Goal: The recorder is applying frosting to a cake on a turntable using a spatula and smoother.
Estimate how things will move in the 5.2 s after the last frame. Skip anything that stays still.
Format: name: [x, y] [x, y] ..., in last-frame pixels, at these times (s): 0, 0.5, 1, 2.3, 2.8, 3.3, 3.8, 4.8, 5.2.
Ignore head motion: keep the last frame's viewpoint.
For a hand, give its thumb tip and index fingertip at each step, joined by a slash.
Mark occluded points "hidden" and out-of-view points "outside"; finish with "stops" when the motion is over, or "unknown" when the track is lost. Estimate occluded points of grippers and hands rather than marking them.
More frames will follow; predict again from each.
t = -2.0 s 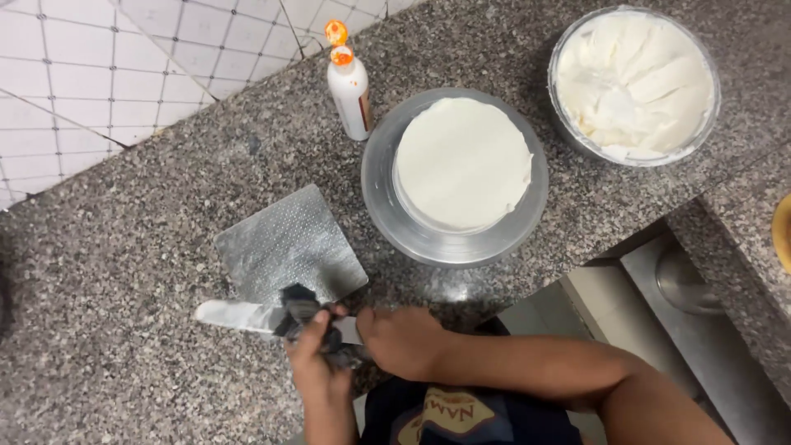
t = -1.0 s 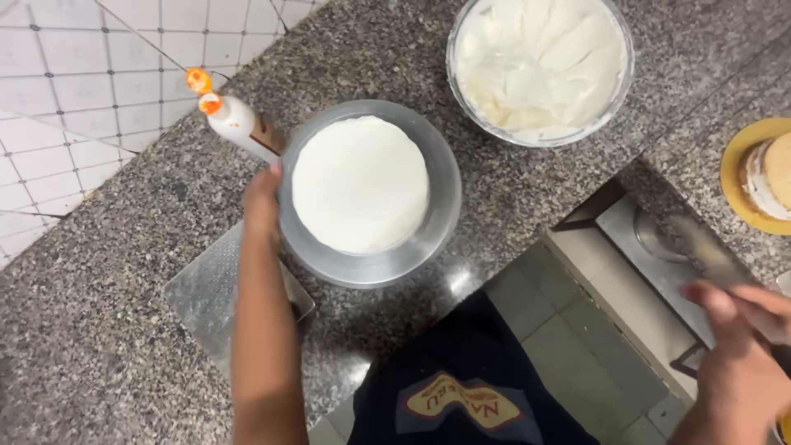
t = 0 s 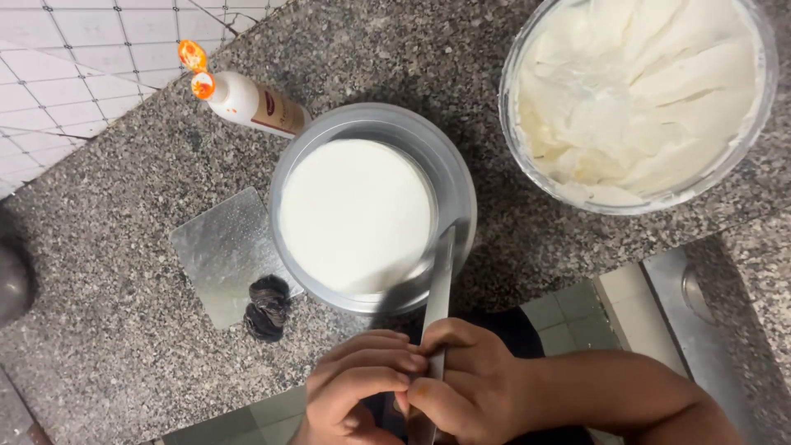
long metal spatula with black handle: [433, 340] [431, 332] [430, 331] [428, 334] [437, 342] [657, 193] [643, 316] [511, 307] [513, 313]
round metal cake turntable: [373, 209] [373, 209] [373, 209] [373, 209] [373, 209] [373, 209] [388, 204] [394, 215] [397, 214]
round white frosted cake: [356, 216] [356, 216] [356, 216] [356, 216] [356, 216] [356, 216] [372, 208] [382, 216] [383, 213]
left hand: outside/[404, 376] [408, 433]/[404, 363] [406, 420]/[400, 363] [411, 392]/[397, 367] [379, 418]/[399, 362] [523, 372]/[525, 338] [267, 242]/[322, 239] [360, 321]/[365, 319] [361, 319]/[360, 303]
right hand: [408, 416]/[412, 396] [407, 415]/[414, 381] [405, 418]/[408, 378] [401, 403]/[410, 378] [414, 409]/[416, 382] [589, 250]/[641, 214] [621, 364]/[629, 333] [522, 362]/[520, 313] [524, 369]/[521, 319]

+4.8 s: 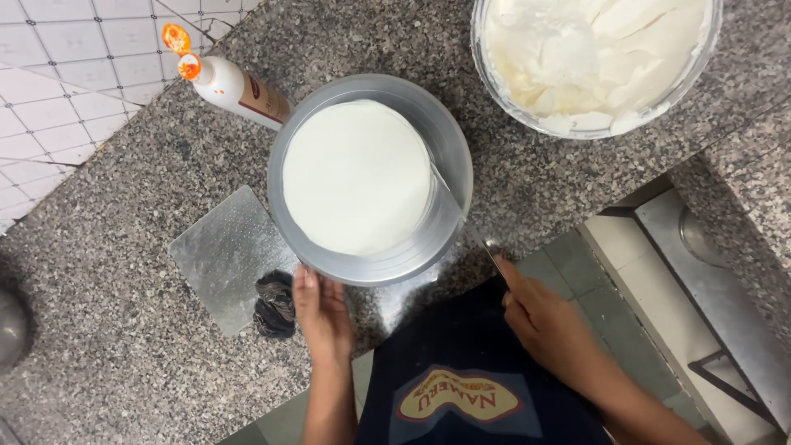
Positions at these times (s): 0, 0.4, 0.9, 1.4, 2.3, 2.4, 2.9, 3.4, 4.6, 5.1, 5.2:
long metal spatula with black handle: [492, 252] [494, 259] [626, 197] [722, 271] [447, 289] [438, 282] [426, 281] [427, 282] [481, 222] [633, 170] [597, 225]
left hand: [349, 292]/[355, 293] [351, 290]/[348, 277] [265, 247]/[298, 223] [265, 149]/[282, 145] [408, 366]/[408, 322] [416, 356]/[406, 321] [407, 368]/[395, 321] [405, 376]/[393, 325] [407, 323]/[430, 283] [442, 319]/[446, 295] [381, 306]/[389, 291]
right hand: [509, 303]/[501, 257] [512, 310]/[503, 264] [588, 248]/[614, 207] [694, 294]/[737, 246] [420, 335]/[430, 324] [414, 336]/[419, 318] [395, 327]/[410, 316] [392, 327]/[410, 317] [442, 272]/[449, 240] [591, 223]/[638, 186] [579, 263]/[609, 228]

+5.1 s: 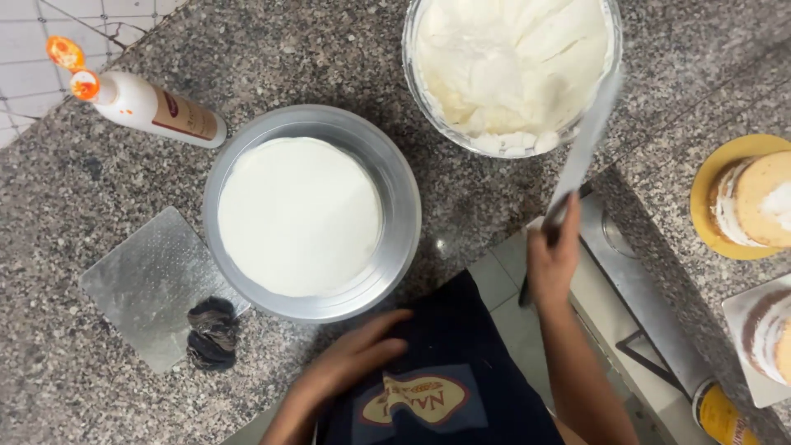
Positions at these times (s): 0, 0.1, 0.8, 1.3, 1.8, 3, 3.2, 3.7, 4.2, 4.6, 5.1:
long metal spatula with black handle: [569, 183] [538, 233] [478, 255] [462, 261] [466, 269] [549, 261] [570, 238] [382, 329] [229, 340] [250, 326] [248, 327]
round metal cake turntable: [311, 214] [311, 214] [319, 177] [327, 201] [327, 189] [326, 193] [330, 187] [334, 193] [331, 205] stops
round white frosted cake: [299, 216] [299, 216] [304, 177] [310, 206] [315, 189] [319, 187] [324, 182] [335, 180] [324, 192] [327, 194] [329, 188]
left hand: [398, 344]/[401, 314] [334, 332]/[341, 312] [235, 226]/[248, 205] [305, 308]/[321, 273] [367, 323]/[364, 296] [338, 304]/[333, 272] [341, 297]/[343, 271] [376, 281]/[400, 263] [310, 278]/[329, 256] [294, 266]/[293, 239] [316, 270]/[308, 241]
right hand: [533, 233]/[573, 198] [524, 269]/[549, 237] [490, 276]/[482, 233] [474, 297]/[463, 252] [477, 305]/[464, 259] [547, 274]/[541, 248] [571, 253]/[561, 250] [453, 370]/[383, 343] [264, 372]/[241, 355] [281, 351]/[271, 344] [285, 359]/[271, 345]

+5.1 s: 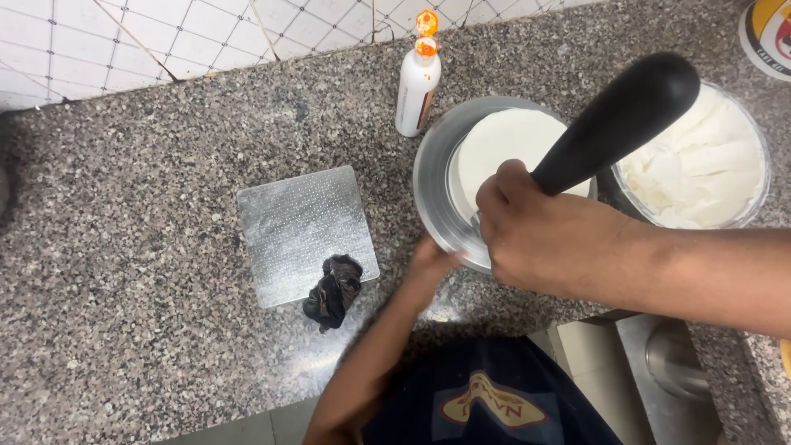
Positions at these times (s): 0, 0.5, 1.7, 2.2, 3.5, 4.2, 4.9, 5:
long metal spatula with black handle: [525, 192] [535, 196] [559, 202] [565, 202] outside [638, 296] [678, 322] [682, 314]
dark crumpled cloth: [332, 292] [332, 292] [332, 292] [332, 292] [339, 259] [420, 271] [356, 325] [333, 313]
round metal cake turntable: [504, 188] [504, 189] [502, 189] [499, 184] [471, 177] stops
round white frosted cake: [519, 171] [518, 170] [520, 171] [514, 168] [480, 163] stops
left hand: [453, 242]/[447, 221] [455, 241]/[447, 218] [433, 216]/[428, 203] [441, 223]/[435, 203] [358, 255]/[342, 236] [432, 282]/[412, 256] [330, 308]/[330, 295] [323, 303]/[327, 293]
right hand: [537, 227]/[539, 209] [550, 235]/[550, 218] [573, 241]/[574, 220] [583, 239]/[590, 224] [761, 288]/[762, 267] [623, 324]/[640, 291] [670, 323]/[658, 327] [694, 316]/[681, 320]

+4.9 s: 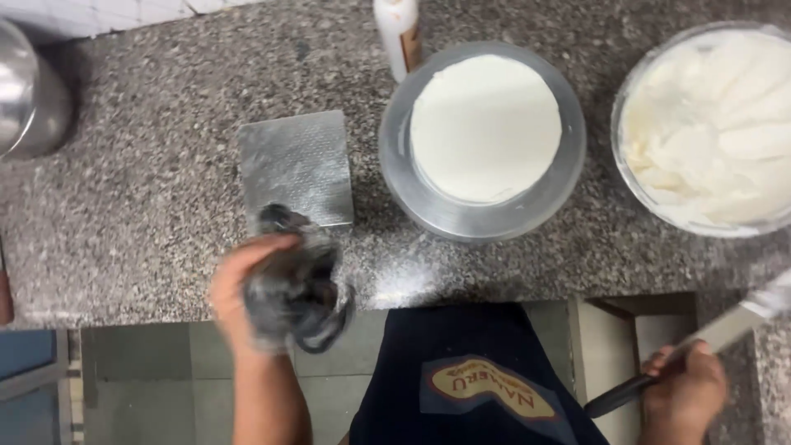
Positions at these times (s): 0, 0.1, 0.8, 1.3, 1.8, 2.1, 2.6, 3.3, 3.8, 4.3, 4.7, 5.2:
long metal spatula with black handle: [704, 344] [710, 337] [648, 220] [460, 232] [430, 263] [417, 258] [386, 294] [614, 251] [552, 244] [548, 244] stops
dark crumpled cloth: [297, 287] [292, 270] [400, 236] [412, 239] [310, 195] [328, 266] [283, 273] [372, 241] stops
round metal cake turntable: [482, 142] [482, 142] [482, 142] [482, 142] [482, 142] [482, 142] [482, 142] [462, 149] [489, 144] stops
round white frosted cake: [486, 129] [486, 129] [486, 129] [486, 129] [486, 129] [486, 129] [486, 129] [461, 134] [491, 130] stops
left hand: [266, 268]/[269, 256] [281, 260]/[287, 251] [425, 247]/[391, 224] [423, 255]/[406, 225] [334, 213]/[323, 207] [339, 264]/[343, 243] [296, 249]/[299, 248] [365, 94]/[382, 106] [455, 287]/[458, 290] [539, 294]/[557, 258] stops
right hand: [694, 343]/[678, 344] [724, 342]/[707, 343] [626, 281]/[626, 276] [491, 291]/[467, 276] [456, 311]/[442, 304] [439, 295]/[428, 286] [411, 300]/[410, 292] [591, 289]/[588, 268] [556, 277]/[568, 248] [546, 274]/[552, 251] stops

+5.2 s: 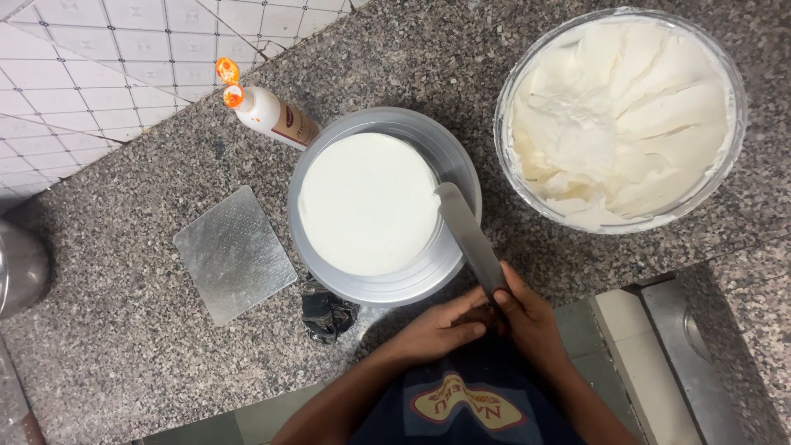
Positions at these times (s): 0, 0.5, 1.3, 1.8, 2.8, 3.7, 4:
long metal spatula with black handle: [487, 269] [486, 270] [485, 271] [643, 271] [613, 332] [486, 306] [483, 304]
round white frosted cake: [370, 204] [370, 204] [370, 204] [370, 204] [375, 205] [383, 194] [383, 194]
left hand: [482, 331]/[497, 280] [481, 332]/[496, 280] [479, 334]/[494, 281] [430, 337]/[437, 300] [299, 216]/[314, 207] [414, 339]/[422, 337] [498, 353]/[519, 331]
right hand: [499, 294]/[501, 266] [498, 294]/[501, 265] [498, 297]/[501, 267] [629, 290]/[649, 261] [608, 349]/[596, 329] [496, 372]/[503, 320] [496, 372]/[501, 322]

